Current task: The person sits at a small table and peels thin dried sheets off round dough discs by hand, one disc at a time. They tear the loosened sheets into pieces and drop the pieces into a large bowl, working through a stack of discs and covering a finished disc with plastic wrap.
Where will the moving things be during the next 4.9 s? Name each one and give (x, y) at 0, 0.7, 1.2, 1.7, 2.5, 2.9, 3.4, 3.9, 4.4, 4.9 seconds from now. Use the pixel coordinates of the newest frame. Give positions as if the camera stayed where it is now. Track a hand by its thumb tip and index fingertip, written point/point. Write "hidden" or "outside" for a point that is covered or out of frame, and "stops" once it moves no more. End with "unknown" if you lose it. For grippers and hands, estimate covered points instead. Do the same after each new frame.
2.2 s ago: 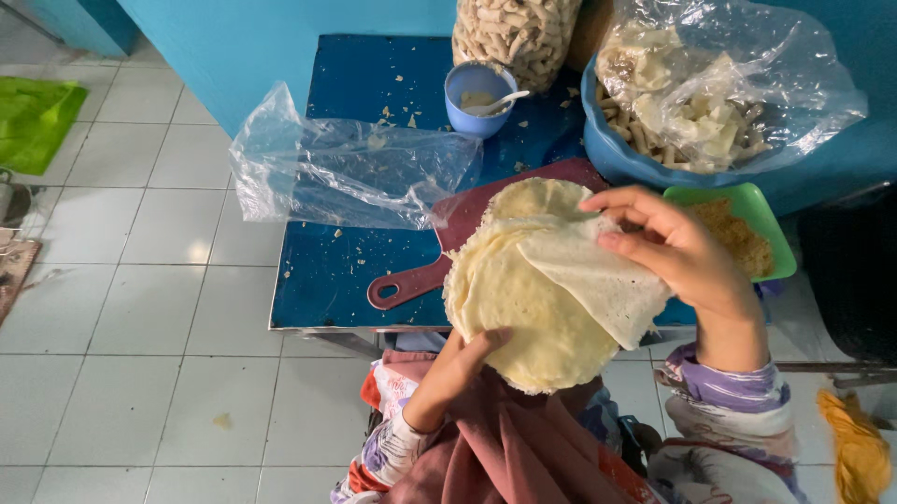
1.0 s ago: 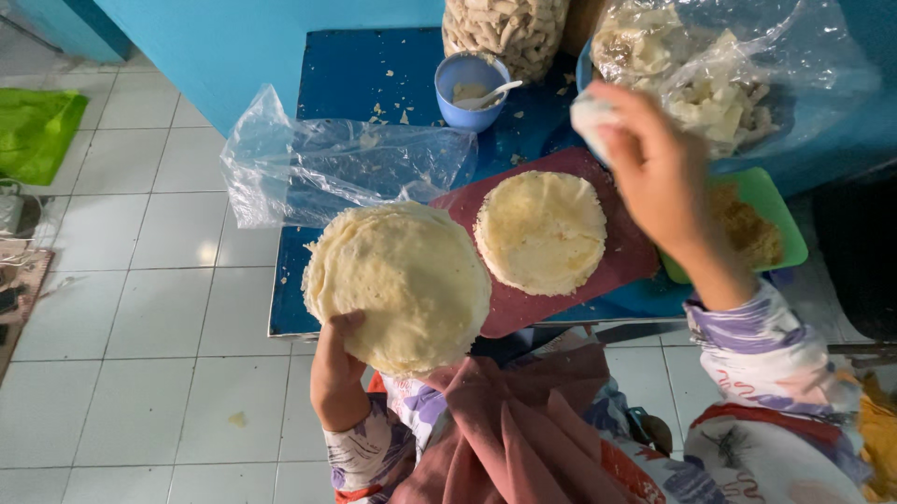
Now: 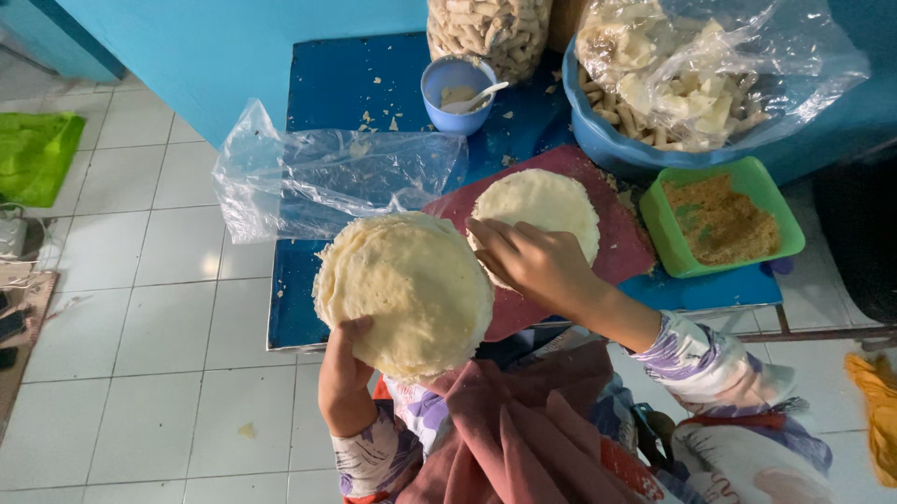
stack of round dough wrappers: hidden (435, 274) (449, 273) (463, 277) (469, 279) (481, 279) (498, 292) (439, 293) (377, 284) (386, 282)
thin round dough sheet: hidden hidden (450, 273) (463, 275) (471, 280) (479, 269) (518, 235) (622, 134) (562, 123) (534, 228)
right hand: (484, 248)/(477, 222) (534, 239)/(523, 196) (492, 341)/(481, 318) (501, 299)/(494, 291) (503, 284)/(495, 269) (481, 322)/(468, 297) (516, 190)/(535, 182) (615, 97)/(633, 96) (574, 134)/(583, 126) (504, 246)/(511, 238)

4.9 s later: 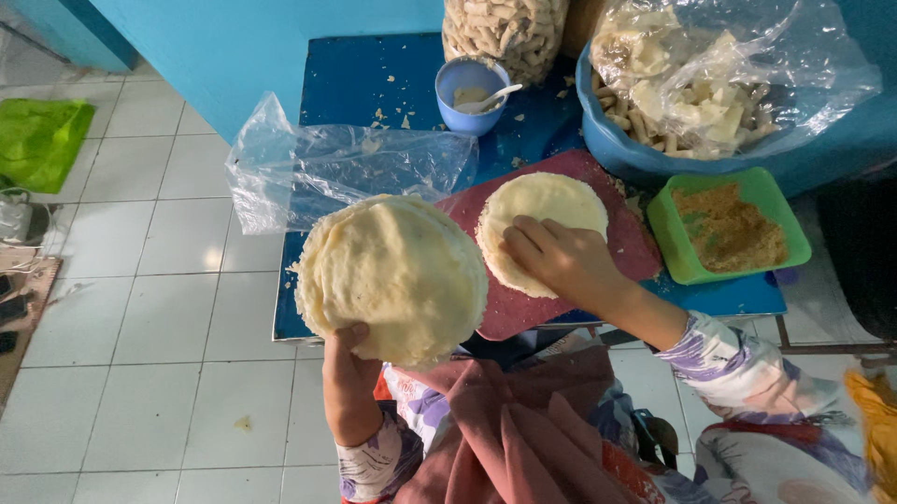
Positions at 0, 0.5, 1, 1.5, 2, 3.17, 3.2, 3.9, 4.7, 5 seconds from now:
stack of round dough wrappers: (391, 279) (410, 269) (436, 269) (430, 260) (435, 260) (477, 283) (474, 283) (424, 296) (399, 286) (400, 287)
thin round dough sheet: hidden hidden (442, 263) (432, 239) (431, 250) (501, 233) (513, 238) (636, 115) (542, 231) (541, 230)
left hand: (358, 329)/(359, 276) (386, 321)/(385, 274) (413, 320)/(417, 274) (427, 329)/(411, 270) (461, 314)/(442, 274) (448, 319)/(448, 281) (447, 320)/(448, 281) (381, 335)/(390, 300) (346, 307)/(369, 276) (348, 307)/(368, 274)
right hand: (510, 247)/(518, 239) (508, 247)/(491, 202) (507, 334)/(491, 314) (484, 293)/(480, 285) (468, 295)/(467, 288) (516, 152)/(535, 139) (525, 142)/(545, 129) (637, 77)/(635, 90) (524, 252)/(523, 232) (517, 257)/(528, 235)

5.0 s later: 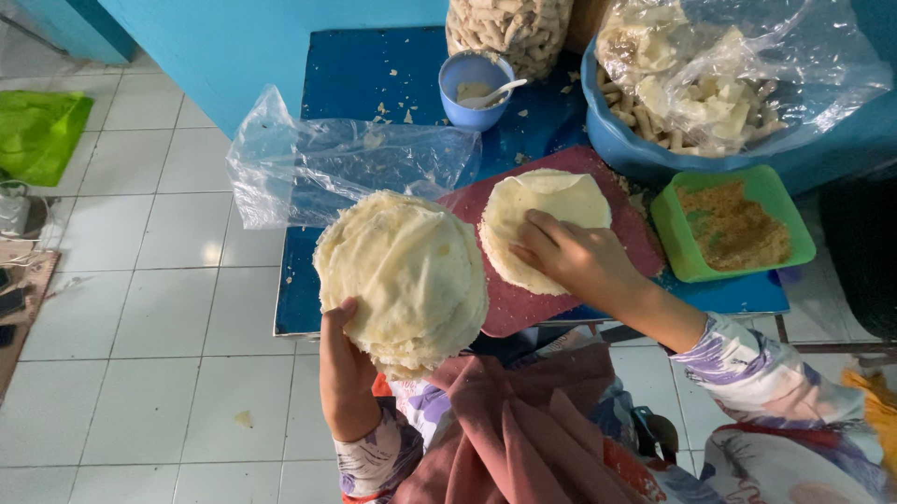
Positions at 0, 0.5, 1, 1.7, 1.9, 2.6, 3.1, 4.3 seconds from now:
stack of round dough wrappers: (401, 283) (416, 278) (414, 279) (415, 280) (415, 280) (469, 289) (472, 293) (405, 268)
thin round dough sheet: (544, 227) (544, 228) (545, 227) (545, 226) (546, 227) (552, 207) stops
thin round dough sheet: hidden hidden hidden hidden hidden (479, 295) (478, 300) (612, 213)
left hand: (349, 302)/(369, 270) (369, 297)/(387, 267) (365, 295)/(386, 269) (365, 296)/(387, 269) (366, 296)/(387, 268) (433, 319)/(437, 288) (440, 318)/(442, 285) (365, 282)/(379, 256)
right hand: (519, 254)/(530, 231) (570, 182)/(566, 161) (547, 279)/(552, 257) (544, 282)/(552, 267) (537, 279)/(553, 260) (501, 245)/(491, 224) (471, 278)/(469, 234) (626, 149)/(622, 141)

